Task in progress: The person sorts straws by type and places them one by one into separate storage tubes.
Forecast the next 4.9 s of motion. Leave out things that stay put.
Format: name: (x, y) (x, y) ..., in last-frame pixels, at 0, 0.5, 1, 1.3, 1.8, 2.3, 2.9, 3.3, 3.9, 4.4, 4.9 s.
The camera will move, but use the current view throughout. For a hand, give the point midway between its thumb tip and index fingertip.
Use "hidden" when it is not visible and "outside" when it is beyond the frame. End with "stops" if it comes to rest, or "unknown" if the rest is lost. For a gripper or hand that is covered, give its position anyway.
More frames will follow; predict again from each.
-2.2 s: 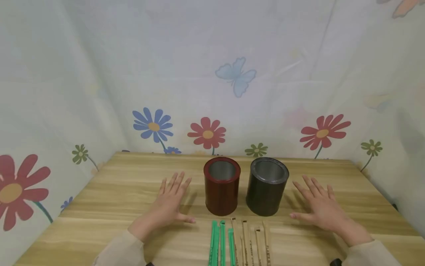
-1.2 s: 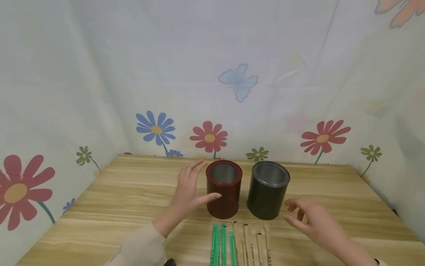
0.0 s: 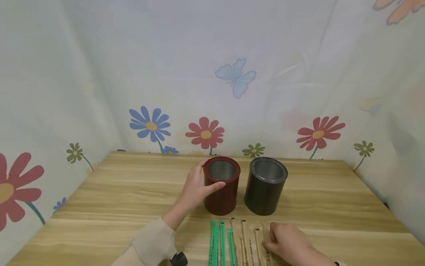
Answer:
brown paper-wrapped straw: (268, 249) (272, 249) (276, 246) (280, 237) (275, 198) (256, 138) (234, 147) (223, 161) (227, 164) stops
right hand: (263, 240) (266, 240) (266, 234) (266, 220) (262, 166) (259, 120) (237, 129) (223, 147) (224, 160) (233, 160) (250, 175)

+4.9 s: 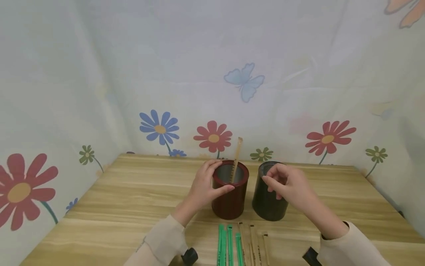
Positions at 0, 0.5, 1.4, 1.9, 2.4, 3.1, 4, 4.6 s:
brown paper-wrapped straw: (267, 252) (267, 252) (267, 252) (269, 255) (273, 255) (280, 233) (263, 163) (256, 136)
right hand: (259, 179) (263, 209) (264, 249) (266, 254) (268, 253) (272, 214) (267, 143) (261, 120)

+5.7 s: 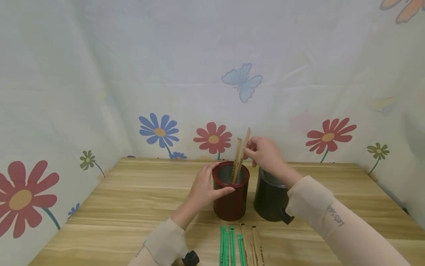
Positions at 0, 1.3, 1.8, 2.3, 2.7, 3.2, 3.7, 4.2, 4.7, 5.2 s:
right hand: (240, 151) (242, 153) (249, 153) (257, 177) (255, 200) (250, 229) (254, 238) (253, 246) stops

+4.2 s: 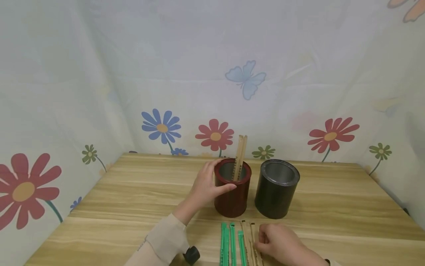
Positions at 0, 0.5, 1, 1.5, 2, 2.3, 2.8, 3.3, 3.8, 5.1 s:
brown paper-wrapped straw: (256, 246) (256, 246) (256, 246) (258, 246) (260, 244) (265, 241) (279, 223) (275, 181) (268, 138) (248, 156)
right hand: (253, 243) (254, 242) (256, 243) (256, 242) (258, 241) (261, 236) (268, 204) (271, 161) (269, 123) (244, 151)

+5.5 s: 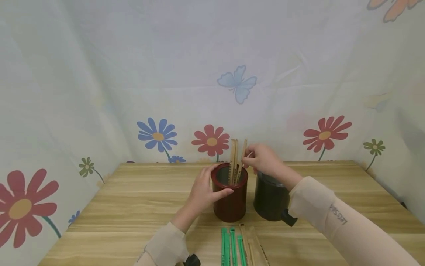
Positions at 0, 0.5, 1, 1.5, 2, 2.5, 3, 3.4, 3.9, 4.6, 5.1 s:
brown paper-wrapped straw: (262, 250) (262, 250) (262, 250) (262, 250) (262, 250) (262, 250) (262, 251) (263, 253) (265, 251) (270, 248) (277, 230)
right hand: (238, 160) (244, 156) (255, 165) (259, 187) (256, 210) (253, 234) (255, 244) (257, 248) (261, 249) (265, 243) (263, 211)

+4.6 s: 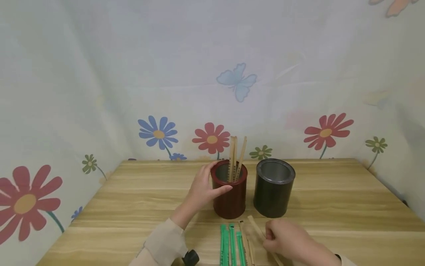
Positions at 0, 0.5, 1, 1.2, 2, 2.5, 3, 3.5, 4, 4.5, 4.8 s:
brown paper-wrapped straw: (268, 245) (275, 227) (270, 190) (265, 167) (251, 144) (246, 155) (243, 161) stops
right hand: (264, 240) (261, 208) (262, 162) (261, 144) (253, 130) (244, 148) (240, 160) (239, 161) (243, 158) (251, 155) (256, 166)

